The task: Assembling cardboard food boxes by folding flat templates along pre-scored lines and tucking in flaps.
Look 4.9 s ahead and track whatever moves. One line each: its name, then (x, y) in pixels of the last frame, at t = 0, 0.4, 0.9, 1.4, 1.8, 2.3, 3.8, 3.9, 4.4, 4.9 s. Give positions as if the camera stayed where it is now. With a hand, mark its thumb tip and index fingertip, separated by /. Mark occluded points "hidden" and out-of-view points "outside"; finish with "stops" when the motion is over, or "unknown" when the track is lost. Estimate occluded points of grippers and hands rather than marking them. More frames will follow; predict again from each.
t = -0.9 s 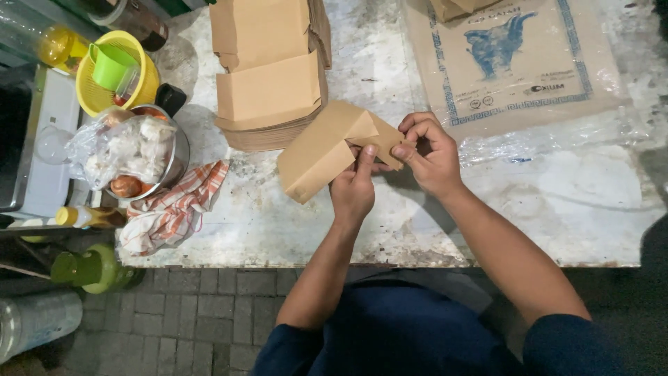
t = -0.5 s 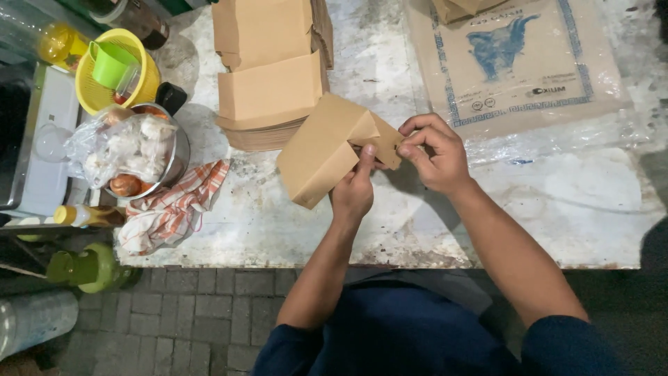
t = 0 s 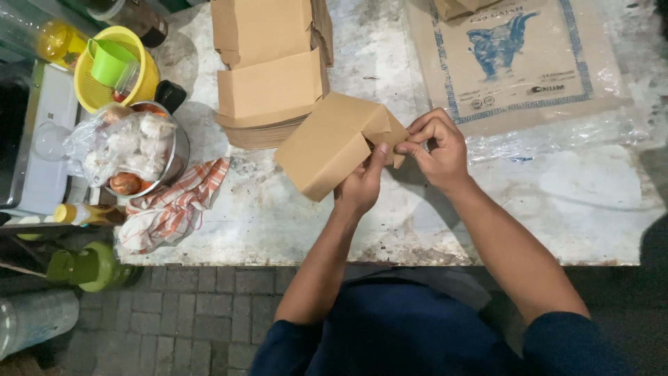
brown cardboard food box: (336, 143) (348, 133) (361, 147) (356, 146) (347, 149) (358, 161) (368, 162) (369, 162) (368, 159) (382, 124)
left hand: (385, 148)/(384, 152) (371, 129)/(370, 118) (416, 144)/(408, 117) (385, 112)/(384, 104) (407, 206)/(392, 146) (402, 154)/(403, 146) (398, 152)/(398, 148) (399, 152)/(399, 148) (395, 148)/(390, 139) (426, 190)/(432, 191)
right hand: (394, 144)/(412, 142) (399, 161)/(405, 106) (388, 152)/(412, 112) (390, 157)/(398, 106) (404, 144)/(402, 114) (392, 168)/(391, 137) (406, 141)/(413, 127) (406, 139)/(415, 127) (404, 142)/(401, 135) (430, 123)/(428, 94)

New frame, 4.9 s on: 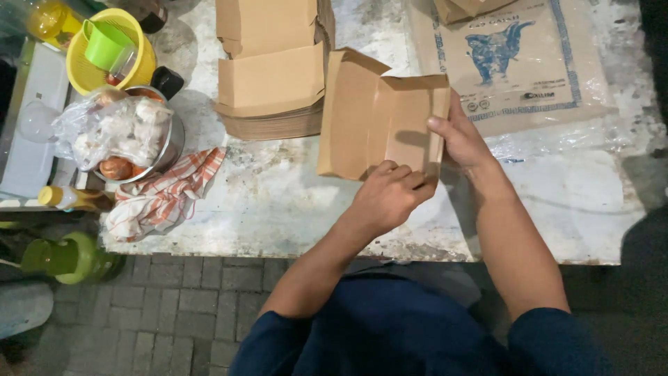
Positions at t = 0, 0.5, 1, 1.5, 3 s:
brown cardboard food box: (383, 118) (401, 117) (386, 118) (369, 117) (424, 15)
left hand: (424, 184)/(429, 186) (365, 171)/(334, 128) (377, 175)/(356, 131) (368, 175)/(340, 131) (393, 82)/(399, 42)
right hand: (431, 118)/(428, 91) (440, 95)/(470, 65) (400, 160)/(400, 103) (383, 172)/(373, 148) (419, 123)/(415, 103)

